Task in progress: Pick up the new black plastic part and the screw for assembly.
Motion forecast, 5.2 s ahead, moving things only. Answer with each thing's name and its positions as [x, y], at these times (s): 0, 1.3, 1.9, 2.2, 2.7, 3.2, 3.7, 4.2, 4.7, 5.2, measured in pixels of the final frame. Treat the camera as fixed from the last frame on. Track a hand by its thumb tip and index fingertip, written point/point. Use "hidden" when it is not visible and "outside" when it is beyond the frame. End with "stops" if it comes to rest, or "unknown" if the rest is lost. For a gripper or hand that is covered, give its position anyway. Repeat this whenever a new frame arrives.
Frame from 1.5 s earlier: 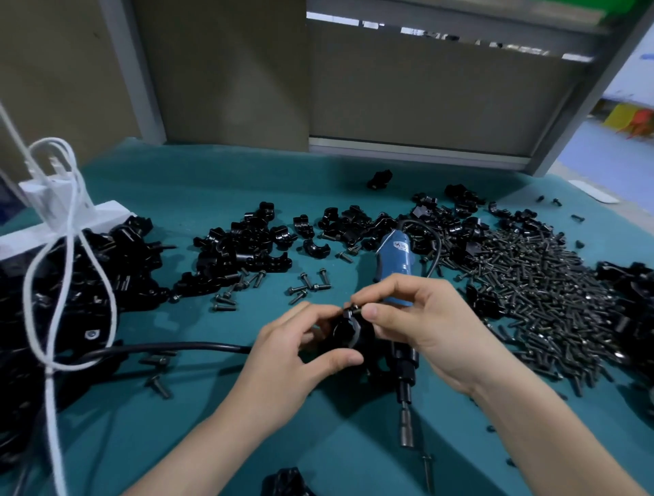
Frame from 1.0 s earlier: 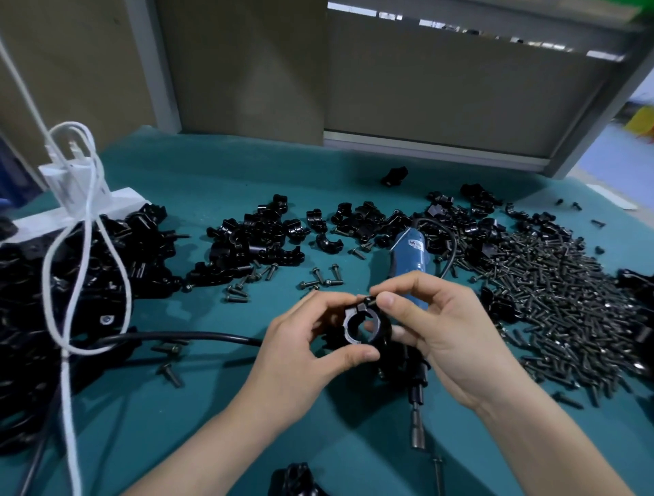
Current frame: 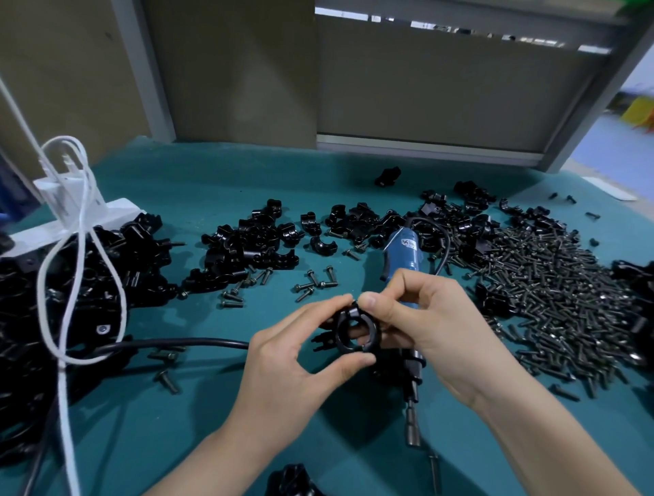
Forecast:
black plastic ring clamp: [350, 330] [340, 328] [338, 316] [344, 325] [334, 332] [335, 335] [337, 331] [329, 337] [325, 343] [323, 345]
black plastic clamp half: [372, 329] [368, 324] [389, 315] [379, 327] [379, 326] [371, 334] [361, 336] [343, 334] [337, 340] [335, 342]
dark metal screw: [356, 304] hidden [362, 303] [353, 308] [355, 309] [349, 305] [361, 313] [353, 323] [349, 332] [344, 337]
left hand: [374, 355]/[356, 294] [368, 349]/[339, 270] [363, 342]/[341, 281] [375, 359]/[352, 277] [382, 364]/[362, 282] [375, 356]/[351, 269] [354, 341]/[361, 291] [362, 350]/[347, 291] [363, 360]/[361, 322] [361, 362]/[363, 331]
right hand: [361, 303]/[376, 313] [356, 279]/[313, 298] [384, 291]/[366, 295] [367, 292]/[349, 298] [368, 292]/[364, 298] [351, 302]/[361, 309] [352, 329]/[353, 315] [347, 340]/[349, 323] [343, 347]/[347, 334] [343, 346]/[344, 334]

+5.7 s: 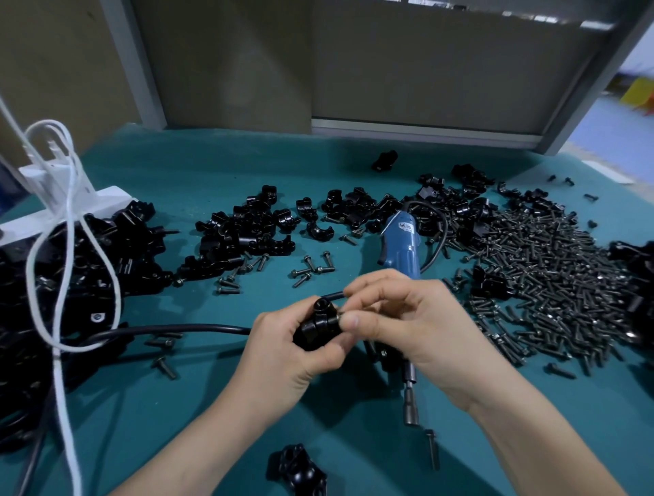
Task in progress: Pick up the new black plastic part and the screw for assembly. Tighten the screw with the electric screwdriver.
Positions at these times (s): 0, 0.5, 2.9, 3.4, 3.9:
black plastic ring clamp: [319, 325] [314, 320] [305, 316] [296, 308] [302, 313]
blue electric screwdriver: [403, 284] [424, 274] hidden [439, 242] [416, 289]
black plastic clamp half: [330, 322] [326, 316] [316, 311] [307, 302] [313, 307]
dark metal screw: [338, 318] [333, 310] [322, 299] [310, 291] [319, 296]
left hand: [356, 341]/[345, 329] [347, 336]/[355, 326] [349, 323]/[332, 287] [334, 313]/[321, 289] [343, 316]/[327, 288]
right hand: [345, 325]/[341, 316] [394, 243]/[408, 246] unknown

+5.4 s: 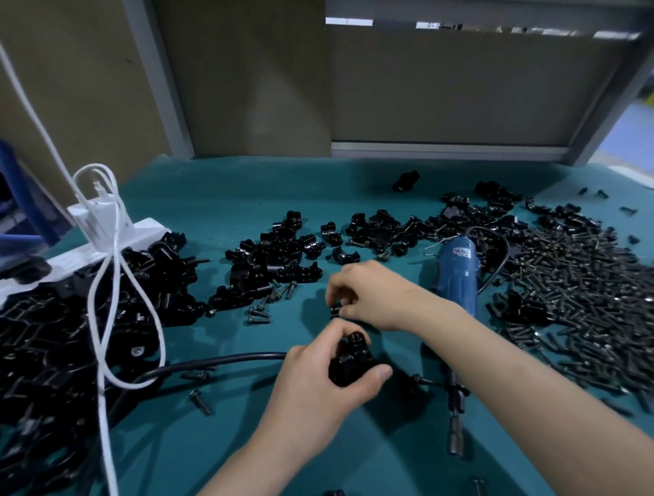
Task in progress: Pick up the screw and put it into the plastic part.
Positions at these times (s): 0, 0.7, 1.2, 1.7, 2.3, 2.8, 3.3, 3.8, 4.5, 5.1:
black plastic ring clamp: [352, 360] [354, 364] [357, 362] [361, 358] [351, 357] [357, 362] [355, 360] [357, 365] stops
dark metal screw: hidden hidden hidden [395, 326] [374, 336] [376, 350] [377, 354] stops
left hand: [393, 373]/[367, 350] [395, 392]/[380, 349] [397, 391]/[380, 349] [403, 378]/[385, 345] [396, 370]/[377, 349] [404, 376]/[391, 353] [400, 369]/[391, 358] [405, 382]/[391, 353] [402, 376]/[391, 362] [395, 373]/[382, 363]
right hand: [341, 304]/[327, 303] [486, 243]/[473, 233] [497, 278]/[497, 276] [392, 330]/[399, 319] [364, 348]/[374, 339] [373, 342]/[380, 350] [373, 345]/[382, 355] [369, 348]/[390, 370] [373, 352]/[387, 364] [423, 298]/[471, 283]

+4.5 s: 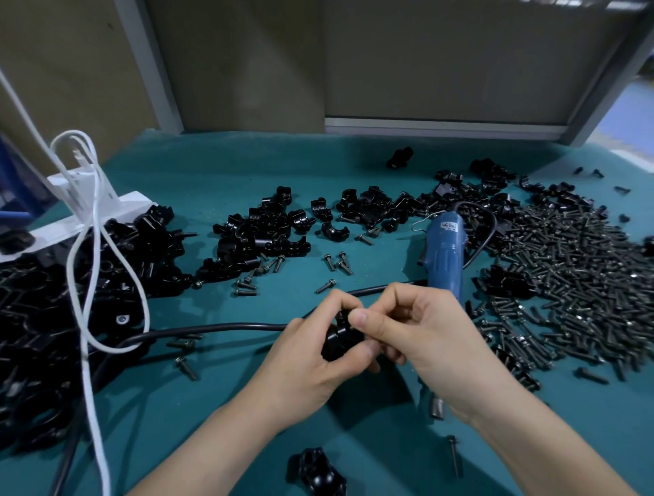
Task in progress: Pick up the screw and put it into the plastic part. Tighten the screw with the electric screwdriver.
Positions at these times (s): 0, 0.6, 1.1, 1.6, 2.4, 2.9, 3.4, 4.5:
black plastic ring clamp: [341, 336] [339, 332] [324, 318] [327, 322] [318, 317] [325, 328] [317, 320] [319, 322]
blue electric screwdriver: [443, 281] [437, 291] [464, 226] [456, 225] [455, 210] [458, 205] [451, 208] [450, 202]
dark metal screw: [354, 323] [353, 322] [340, 306] [342, 312] [331, 303] [329, 303] [327, 304] [318, 295]
left hand: [382, 341]/[372, 329] [374, 338]/[363, 329] [361, 319]/[348, 319] [363, 323]/[345, 314] [353, 317]/[340, 319] [350, 310]/[336, 322] [351, 314]/[339, 323] [339, 297]/[335, 310]
right hand: [352, 317]/[367, 331] [410, 271]/[458, 257] [477, 180]/[459, 182] [465, 173]/[458, 182] [454, 167]/[454, 168] [469, 161]/[470, 158] [462, 164]/[460, 161] [456, 161]/[457, 156]

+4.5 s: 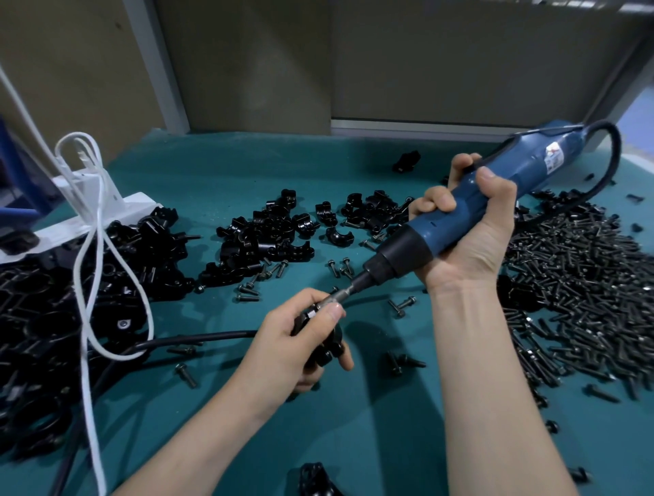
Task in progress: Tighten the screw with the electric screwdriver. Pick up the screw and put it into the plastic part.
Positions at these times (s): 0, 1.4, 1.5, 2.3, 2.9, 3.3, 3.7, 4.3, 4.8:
black plastic ring clamp: [321, 333] [341, 335] [338, 331] [318, 318] [323, 322] [326, 329] [327, 328] [319, 331] [317, 329]
blue electric screwdriver: [458, 213] [479, 254] [454, 268] [441, 285] stops
dark metal screw: hidden hidden hidden hidden hidden hidden [582, 245] [345, 315] [345, 318]
left hand: [342, 308]/[337, 321] [346, 304]/[365, 308] [365, 322]/[366, 317] [343, 310]/[336, 302] [355, 333]/[341, 305] [363, 339]/[348, 325] [366, 338]/[348, 322] [312, 277]/[341, 309] [311, 272]/[343, 302]
right hand: [465, 171]/[467, 165] [480, 195]/[451, 207] [446, 201]/[433, 221] [584, 132]/[584, 143] [610, 262]/[600, 264] [602, 260]/[575, 257] [588, 242]/[586, 238] [354, 318]/[345, 313] [356, 315]/[345, 314]

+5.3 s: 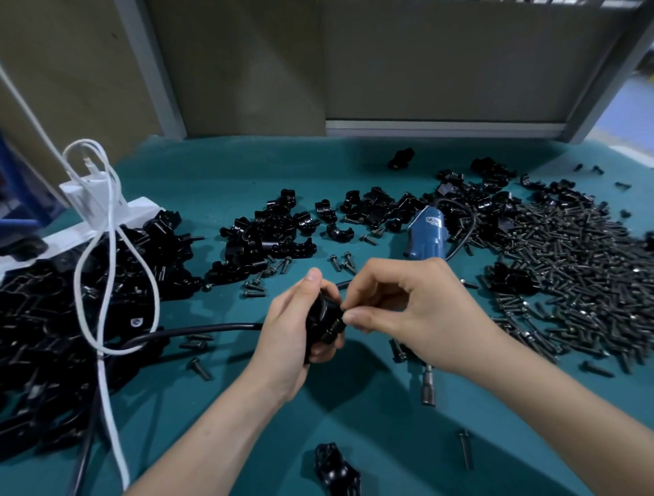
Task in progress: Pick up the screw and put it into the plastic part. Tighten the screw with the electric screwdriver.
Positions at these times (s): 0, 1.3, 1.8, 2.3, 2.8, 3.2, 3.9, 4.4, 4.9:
black plastic ring clamp: [323, 321] [325, 323] [322, 321] [324, 325] [321, 325] [321, 326] [316, 323] [305, 321] [309, 337]
blue electric screwdriver: [427, 256] [469, 227] [477, 200] [465, 191] [461, 189] [458, 187] [447, 172] [439, 158] [386, 134]
dark metal screw: [342, 317] [344, 306] [343, 319] [340, 322] [338, 322] [337, 321] [328, 321] [315, 320] [308, 323]
left hand: [319, 272]/[339, 305] [335, 293]/[332, 305] [336, 290]/[333, 310] [327, 298]/[333, 315] [330, 299]/[333, 315] [330, 298]/[332, 315] [321, 292]/[319, 313] [313, 283]/[319, 307] [326, 298]/[334, 326]
right hand: [343, 318]/[349, 311] [472, 168]/[446, 185] [495, 135]/[485, 152] [466, 136]/[464, 145] [464, 133]/[458, 138] [462, 132]/[455, 138] [439, 117]/[432, 122] [432, 101]/[419, 105] [369, 60]/[348, 61]

